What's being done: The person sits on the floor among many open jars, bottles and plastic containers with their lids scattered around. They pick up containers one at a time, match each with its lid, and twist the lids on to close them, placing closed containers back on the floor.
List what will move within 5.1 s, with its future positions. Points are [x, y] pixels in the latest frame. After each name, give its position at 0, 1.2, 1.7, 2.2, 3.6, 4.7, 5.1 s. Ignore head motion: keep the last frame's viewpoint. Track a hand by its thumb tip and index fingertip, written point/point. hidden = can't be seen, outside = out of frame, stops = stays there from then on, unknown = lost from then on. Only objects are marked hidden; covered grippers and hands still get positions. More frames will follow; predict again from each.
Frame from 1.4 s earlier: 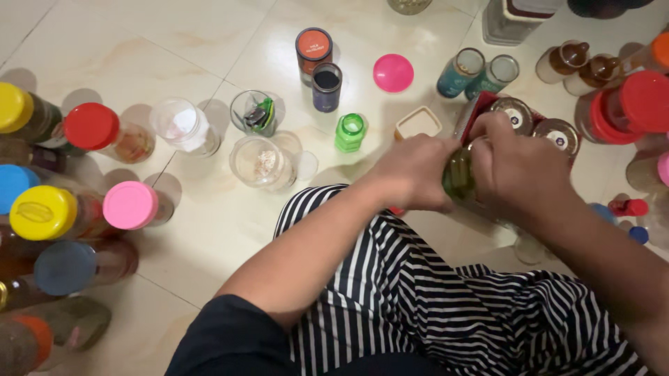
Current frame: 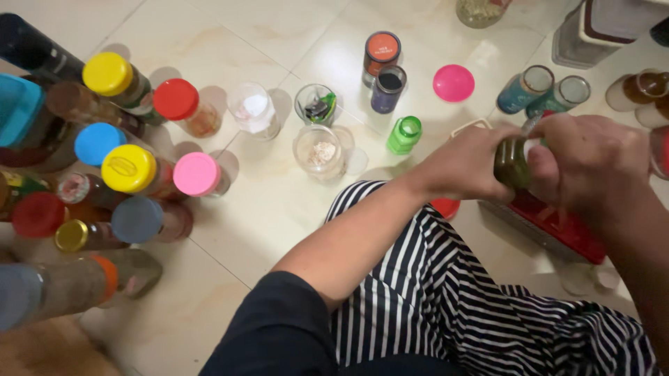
dark green bottle: [511, 162] [226, 82] stops
bright green bottle: [405, 135] [405, 135] [405, 135] [405, 135] [405, 135] [418, 142] [427, 139]
clear plastic jar: [319, 153] [319, 153] [330, 145] [318, 142] stops
red round lid: [444, 206] [444, 206] [444, 206] [444, 206] [435, 179] [442, 183] [442, 183]
left hand: [509, 194]/[525, 148] [246, 48]/[225, 37] [353, 157]/[308, 125] [338, 166]/[276, 136] [306, 223]/[306, 202] [419, 166]/[403, 124] [434, 155]/[424, 124]
right hand: [532, 138]/[544, 137] [468, 202]/[471, 191] [465, 217]/[468, 203] [441, 227]/[433, 209] [439, 235]/[417, 190] [620, 315]/[609, 288] [647, 262]/[665, 243]

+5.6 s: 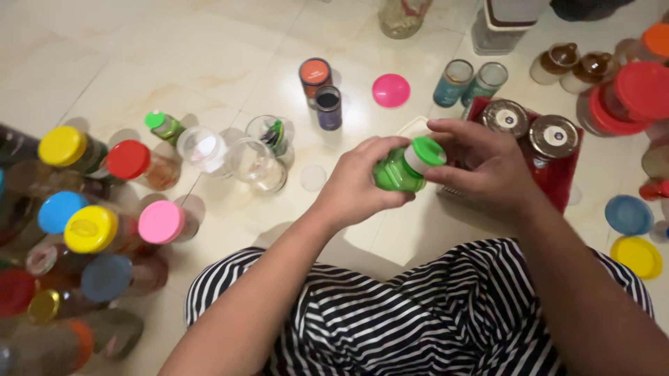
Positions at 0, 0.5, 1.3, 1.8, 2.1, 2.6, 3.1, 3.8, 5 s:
bright green bottle: [398, 172] [371, 199] [370, 174] [368, 259] [373, 200] [353, 169] [307, 171] [304, 127] hidden
green and white bottle cap: [425, 154] [408, 174] [409, 142] hidden hidden hidden hidden [321, 98] hidden
left hand: [409, 198]/[404, 143] [372, 198]/[395, 170] [390, 189]/[385, 144] [378, 284]/[407, 263] [395, 219]/[393, 189] [366, 188]/[360, 152] [336, 192]/[345, 146] [341, 134]/[307, 88] [207, 81]/[200, 84]
right hand: [428, 176]/[427, 131] [414, 203]/[390, 159] [404, 144]/[406, 138] [393, 244]/[382, 228] [378, 174]/[379, 163] [358, 142]/[365, 140] [325, 133]/[330, 131] [316, 101]/[316, 86] [426, 198]/[422, 183]

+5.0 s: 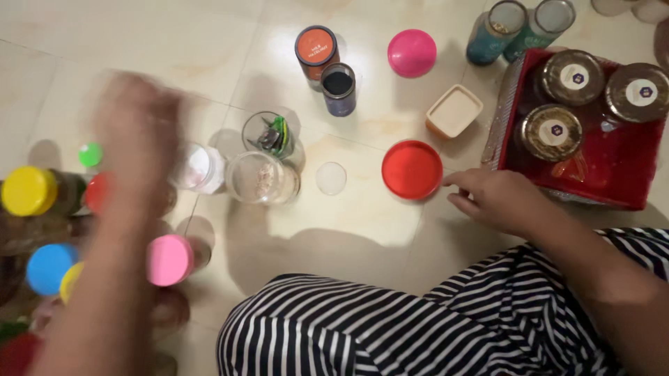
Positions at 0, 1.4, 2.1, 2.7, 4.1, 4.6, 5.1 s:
purple-labelled jar: [339, 90] [348, 110] [439, 185] [431, 183] [423, 181] [419, 209] [418, 217]
small translucent lid: [331, 179] hidden [407, 151] [401, 160] [403, 153] [412, 160] [415, 171]
left hand: [170, 105]/[163, 111] [359, 119]/[352, 83] [484, 222]/[434, 144] [474, 206]/[417, 152] [471, 198]/[412, 144] [440, 222]/[420, 151] [457, 214]/[428, 168]
right hand: [453, 199]/[445, 180] [452, 202]/[448, 190] [432, 231]/[441, 156] [429, 222]/[441, 152] [427, 219]/[450, 149] [438, 269]/[450, 144] [436, 260]/[444, 162]

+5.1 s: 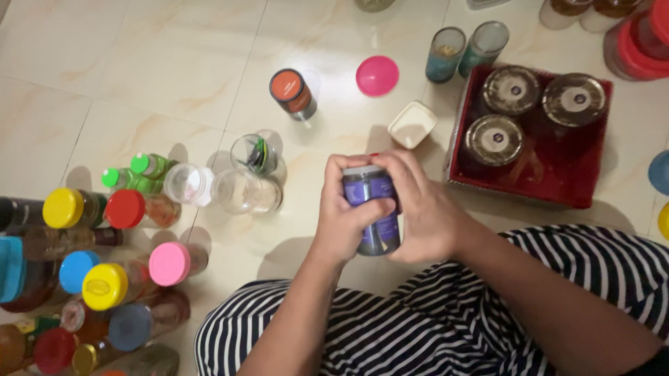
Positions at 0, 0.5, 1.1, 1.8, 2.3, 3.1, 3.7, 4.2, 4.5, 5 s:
purple-labelled jar: [372, 211] [362, 193] [333, 154] [283, 123] stops
small translucent lid: [364, 170] [367, 164] [326, 147] [272, 113] stops
blue round lid: [660, 172] [660, 172] [660, 172] [660, 172] [660, 172] [659, 154] [406, 161] [369, 200] [344, 200] [312, 191]
teal-labelled jar: [444, 55] [444, 55] [444, 55] [444, 55] [444, 55] [444, 55] [444, 55] [444, 55] [428, 58] [359, 140]
small rectangular container with cream lid: [413, 124] [413, 124] [413, 124] [389, 114] [400, 119] stops
left hand: [391, 204]/[365, 165] [386, 199]/[364, 159] [301, 147]/[294, 153] [301, 136]/[301, 157] [344, 150]/[344, 139] [369, 172]/[363, 153] [393, 173]/[398, 163] [354, 192]/[360, 187] [329, 193]/[333, 194] [370, 160]/[349, 116]
right hand: [383, 248]/[381, 160] [388, 212]/[374, 159] [326, 168]/[325, 134] [376, 111]/[379, 99] [425, 165]/[423, 147] [656, 167]/[661, 157] [423, 195]/[408, 188] [428, 72]/[440, 19] [421, 70]/[430, 26] [354, 162]/[352, 107]

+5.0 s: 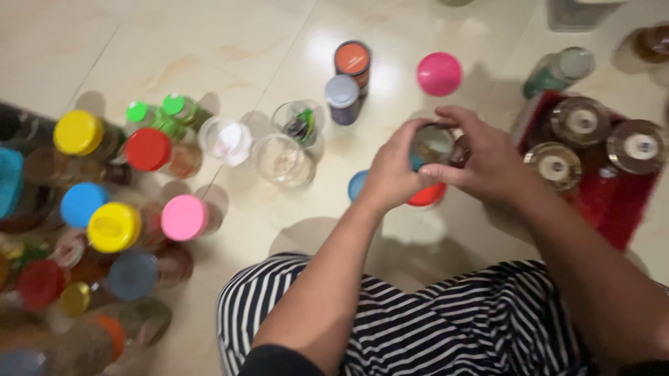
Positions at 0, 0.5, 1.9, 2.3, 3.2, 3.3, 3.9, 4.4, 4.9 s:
teal-labelled jar: [432, 148] [411, 149] [424, 168] [448, 166] [439, 173] [436, 176] [439, 169] [429, 191] [495, 149]
small translucent lid: hidden hidden hidden outside [463, 152] [458, 152] [450, 160] [459, 171] [554, 143]
left hand: [440, 172]/[429, 122] [427, 167]/[406, 128] [428, 191]/[421, 147] [450, 192]/[445, 143] [457, 191]/[435, 152] [455, 191]/[440, 154] [445, 196]/[426, 173] [449, 209]/[427, 143] [432, 179]/[427, 154]
right hand: [427, 170]/[438, 114] [462, 218]/[462, 198] [621, 225]/[622, 222] outside [459, 182]/[460, 147] [450, 189]/[457, 143] [415, 215]/[443, 148] [438, 208]/[435, 153] [489, 177]/[516, 127]

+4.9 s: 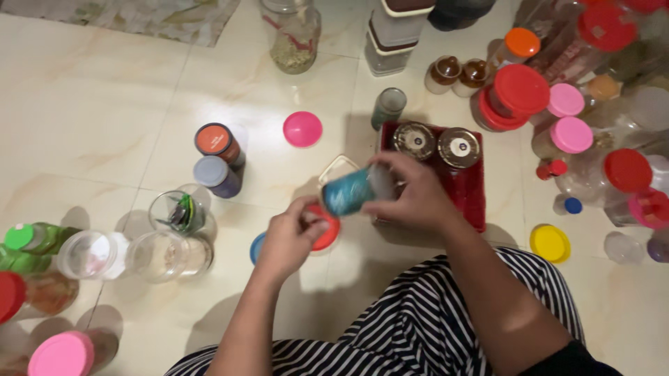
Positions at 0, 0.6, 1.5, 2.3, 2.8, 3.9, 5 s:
teal-labelled jar: [353, 191] [396, 160] [430, 145] outside [545, 141] [517, 154] hidden
small translucent lid: [382, 182] [427, 147] [463, 136] outside hidden [533, 144] hidden
green-labelled jar: [388, 108] [388, 108] [388, 108] [388, 108] [388, 108] [249, 188] [255, 205]
small rectangular container with cream lid: [339, 170] [339, 170] [339, 170] [339, 170] [339, 170] [330, 179] [515, 75]
left hand: [327, 224]/[317, 202] [312, 214]/[309, 203] [318, 216]/[313, 204] [297, 217]/[290, 205] [297, 223]/[291, 211] [283, 198]/[244, 179] [300, 214]/[283, 181]
right hand: [368, 209]/[373, 163] [402, 168]/[411, 137] [431, 147]/[435, 121] [649, 201]/outside [532, 152]/[556, 120] [324, 177]/[322, 146] [512, 97]/[537, 77]

